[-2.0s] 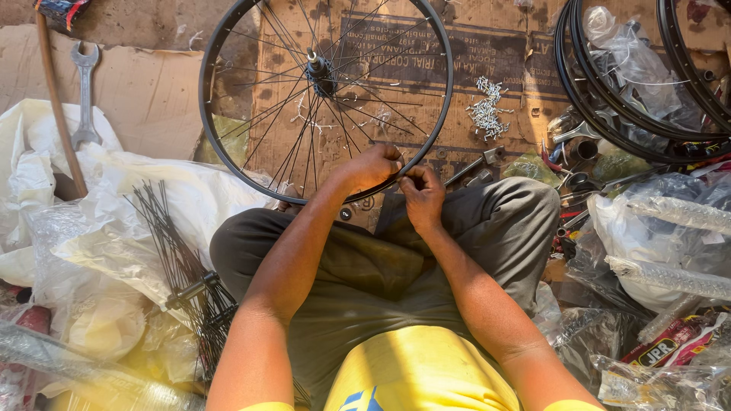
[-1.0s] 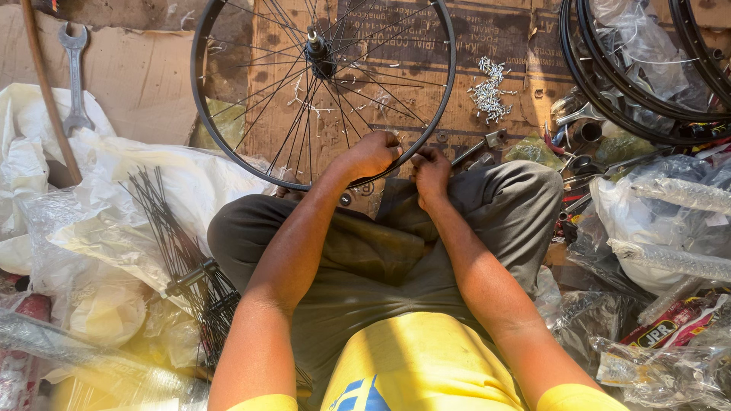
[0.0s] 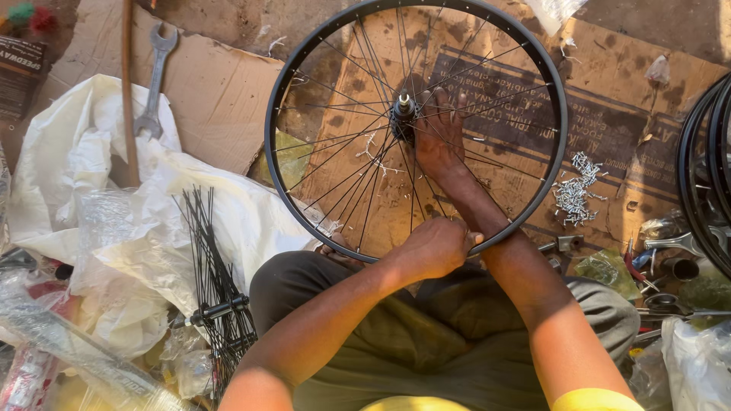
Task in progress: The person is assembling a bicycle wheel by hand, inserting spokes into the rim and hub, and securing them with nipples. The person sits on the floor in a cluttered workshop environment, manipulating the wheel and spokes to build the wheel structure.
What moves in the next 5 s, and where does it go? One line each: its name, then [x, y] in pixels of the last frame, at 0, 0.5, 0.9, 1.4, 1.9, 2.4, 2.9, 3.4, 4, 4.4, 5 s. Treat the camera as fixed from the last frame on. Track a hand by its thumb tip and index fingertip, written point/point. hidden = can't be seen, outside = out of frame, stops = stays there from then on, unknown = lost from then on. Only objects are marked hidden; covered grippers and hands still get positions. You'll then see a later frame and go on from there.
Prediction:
black spoked bicycle wheel: [415, 128] [428, 115] [432, 130] [441, 157] [420, 130] [413, 130] [412, 133] stops
left hand: [475, 236]/[457, 240] [439, 222]/[429, 215] [431, 179]/[423, 156] [425, 180]/[432, 174] [403, 153]/[402, 143] [383, 157]/[394, 137] [382, 100]/[406, 88] [387, 160]/[381, 155] [409, 170]/[399, 157] [405, 166]/[403, 165] [405, 188]/[399, 184]
right hand: [410, 138]/[415, 104] [425, 128]/[432, 116] [489, 156]/[494, 143] [486, 131]/[492, 120] [450, 85]/[453, 84] [447, 189]/[446, 174] [417, 167]/[423, 153] [449, 155]/[457, 144] [424, 176]/[420, 176] [390, 191]/[393, 182] [398, 220]/[393, 216]

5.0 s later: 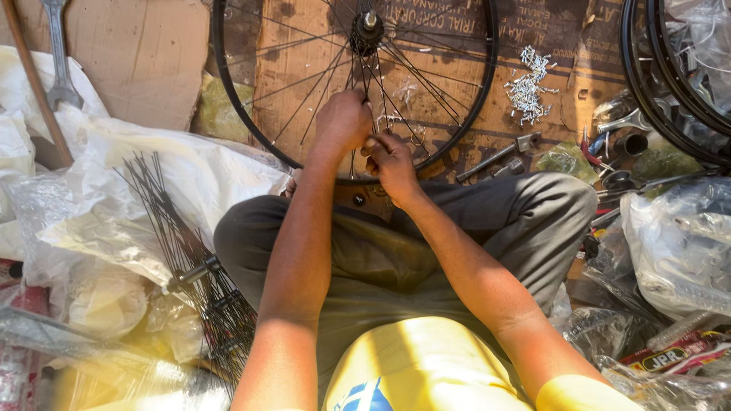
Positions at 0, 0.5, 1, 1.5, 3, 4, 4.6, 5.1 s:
black spoked bicycle wheel: [356, 48] [365, 48] [361, 67] [344, 40] [363, 61] [358, 63] stops
small handful of silver spoke nipples: hidden hidden hidden hidden [548, 95] [439, 182] stops
left hand: [367, 111]/[360, 110] [370, 162]/[357, 163] [416, 147]/[407, 147] [407, 158]/[398, 152] [418, 153]/[409, 150] [417, 143]/[406, 142] [420, 143]/[406, 141] [424, 140]/[411, 140]
right hand: [366, 148]/[361, 146] [390, 165]/[383, 157] [428, 129]/[422, 116] [414, 141]/[415, 125] [570, 76]/[563, 78] [422, 179]/[426, 174] [419, 171]/[428, 172] [414, 171]/[424, 174]

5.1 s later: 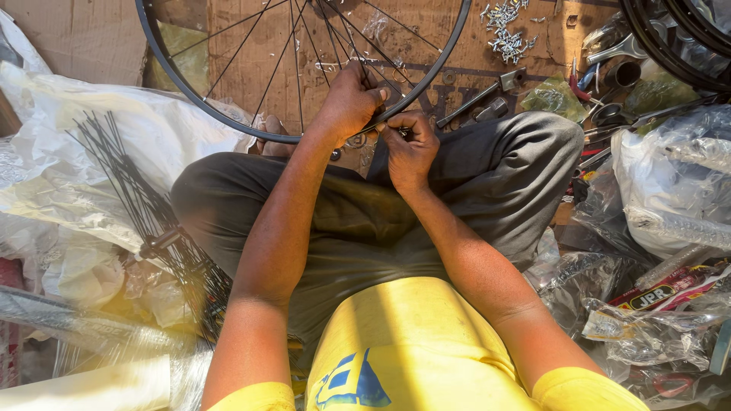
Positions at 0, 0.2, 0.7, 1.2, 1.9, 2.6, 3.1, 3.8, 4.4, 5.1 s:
black spoked bicycle wheel: [303, 3] [302, 5] outside [302, 2] outside outside outside [293, 6] stops
small handful of silver spoke nipples: [403, 134] [404, 131] [401, 132] [400, 127] hidden hidden hidden [431, 110] [411, 112] hidden
left hand: [388, 87]/[374, 88] [385, 90]/[371, 89] [380, 87]/[369, 88] [380, 89]/[368, 92] [383, 99]/[372, 101] [386, 92]/[379, 99] [389, 92]/[377, 98] [361, 137]/[352, 138] [335, 141]/[331, 139] [341, 134]/[329, 138]
right hand: [379, 123]/[390, 125] [380, 121]/[391, 122] [383, 124]/[384, 120] [379, 122]/[385, 121] [385, 118]/[391, 110] [386, 110]/[390, 106] [388, 113]/[392, 108] [441, 90]/[441, 83] [416, 89]/[414, 84] [406, 93]/[407, 88]

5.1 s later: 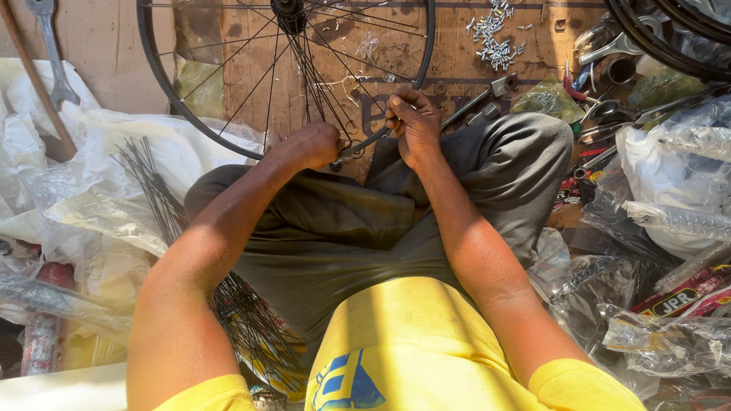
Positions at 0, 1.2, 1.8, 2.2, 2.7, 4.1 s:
left hand: [342, 143]/[332, 148] [374, 112]/[369, 121] [371, 114]/[371, 121] [372, 109]/[371, 117] [373, 110]/[372, 117] [381, 109]/[376, 112]
right hand: [396, 98]/[397, 94] [382, 133]/[391, 126] [374, 133]/[382, 128] [377, 130]/[384, 123] [376, 129]/[377, 126] [384, 126]/[383, 123]

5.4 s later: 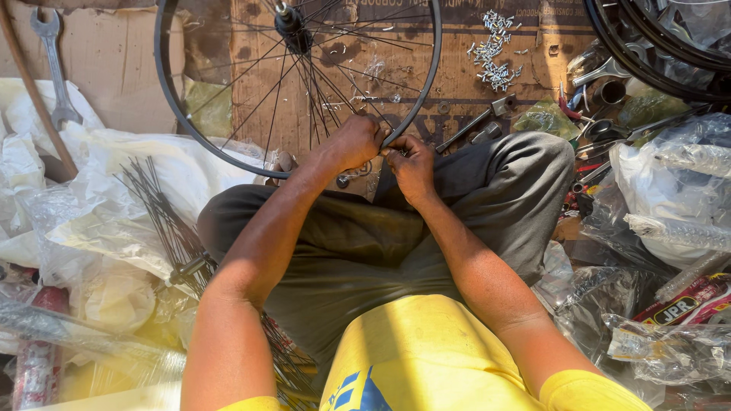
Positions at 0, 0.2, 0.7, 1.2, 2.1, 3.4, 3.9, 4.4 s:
black spoked bicycle wheel: [297, 43] [306, 27] [299, 35] [306, 32] [304, 32] [303, 26] stops
left hand: [385, 138]/[376, 139] [352, 156]/[343, 155] [335, 156]/[332, 155] [340, 153]/[330, 155] [344, 70]/[332, 71] [343, 61]/[353, 72] [368, 114]/[368, 111] [342, 50]/[344, 49]
right hand: [386, 151]/[385, 149] [360, 171]/[359, 172] [422, 121]/[420, 113] [424, 106]/[422, 101] [437, 102]/[436, 104] [421, 106]/[423, 111] [423, 104]/[422, 104] [412, 112]/[415, 113]

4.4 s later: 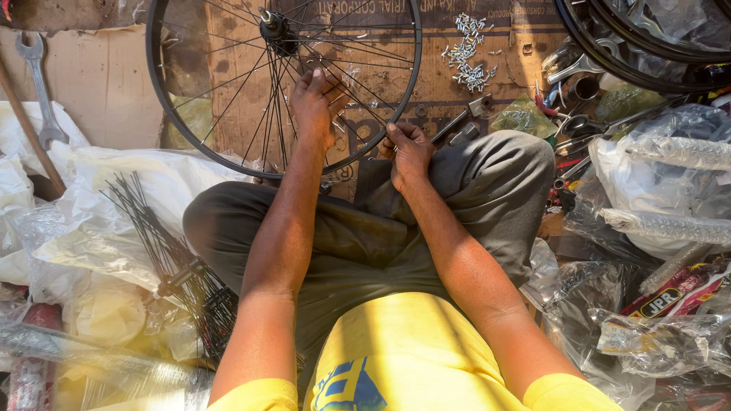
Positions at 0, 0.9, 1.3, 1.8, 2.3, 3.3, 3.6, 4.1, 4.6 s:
left hand: [318, 70]/[321, 69] [334, 102]/[326, 93] [360, 130]/[352, 130] [371, 133]/[357, 128] [368, 123]/[358, 121] [370, 126]/[358, 121] [369, 126]/[357, 120] [362, 126]/[349, 122] [374, 133]/[366, 138]
right hand: [391, 127]/[394, 128] [399, 124]/[401, 122] [390, 140]/[390, 135] [371, 157]/[377, 152] [377, 151]/[379, 145] stops

